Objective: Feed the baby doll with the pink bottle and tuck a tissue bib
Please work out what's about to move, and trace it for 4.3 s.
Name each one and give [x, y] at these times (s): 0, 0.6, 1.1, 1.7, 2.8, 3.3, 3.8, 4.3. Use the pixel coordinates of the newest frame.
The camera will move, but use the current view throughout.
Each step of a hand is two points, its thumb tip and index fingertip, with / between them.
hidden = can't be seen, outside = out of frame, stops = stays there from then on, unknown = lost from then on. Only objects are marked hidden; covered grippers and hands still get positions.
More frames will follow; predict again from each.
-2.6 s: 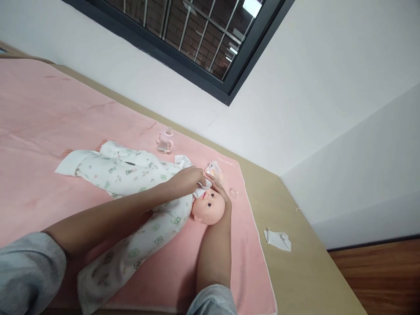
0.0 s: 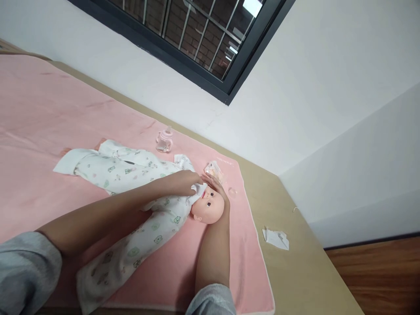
white tissue: [198, 192] [200, 187] [202, 186] [201, 195] [199, 182] [201, 174] [194, 168] [190, 165]
left hand: [192, 189]/[199, 189] [195, 184]/[200, 186] [198, 182]/[204, 185] [199, 191]/[204, 195] [195, 178]/[200, 182] [195, 172]/[200, 174] [188, 168]/[194, 172] [178, 157]/[186, 163]

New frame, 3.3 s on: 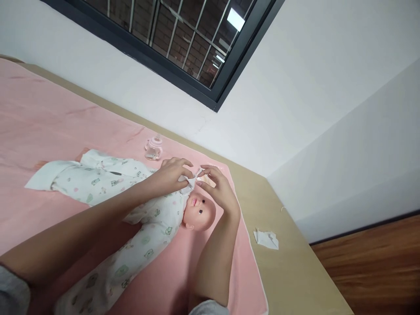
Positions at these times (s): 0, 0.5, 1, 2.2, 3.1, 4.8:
white tissue: [192, 182] [184, 177] [180, 174] [211, 182] [206, 174] [207, 176]
left hand: [186, 181]/[191, 182] [179, 177]/[185, 181] [168, 167]/[176, 172] [162, 151]/[166, 154] [161, 150]/[165, 150] [155, 144]/[154, 142]
right hand: [200, 181]/[199, 176] [187, 176]/[187, 170] [179, 176]/[183, 177] [221, 182]/[216, 183] [214, 179]/[213, 173] [203, 188]/[201, 179]

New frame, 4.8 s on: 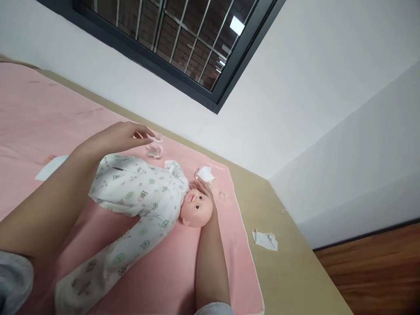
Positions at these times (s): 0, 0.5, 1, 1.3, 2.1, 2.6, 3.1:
pink baby bottle: [155, 147] [155, 147] [155, 146] [155, 146] [184, 159] [185, 168] [186, 169]
clear bottle cap: [223, 195] [223, 195] [226, 194] [227, 194] [223, 167] [205, 164] [199, 166]
right hand: [201, 185]/[199, 177] [203, 183]/[201, 177] [236, 189]/[233, 184] [224, 192]/[233, 188] [225, 165]/[234, 158] [206, 163]/[211, 153] [173, 172]/[209, 157]

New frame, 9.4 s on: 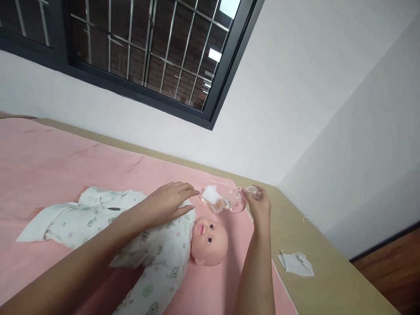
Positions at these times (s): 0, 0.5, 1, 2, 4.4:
pink baby bottle: [236, 199] [199, 200] [193, 196] [179, 180] hidden
clear bottle cap: [253, 193] [216, 188] [208, 191] [238, 185] [237, 219]
left hand: [193, 203]/[199, 195] [199, 206]/[204, 183] [189, 202]/[199, 185] [175, 189]/[181, 172] unknown
right hand: [244, 188]/[253, 186] [203, 187]/[213, 179] [200, 188]/[206, 175] [232, 182]/[240, 171] [212, 214]/[207, 207]

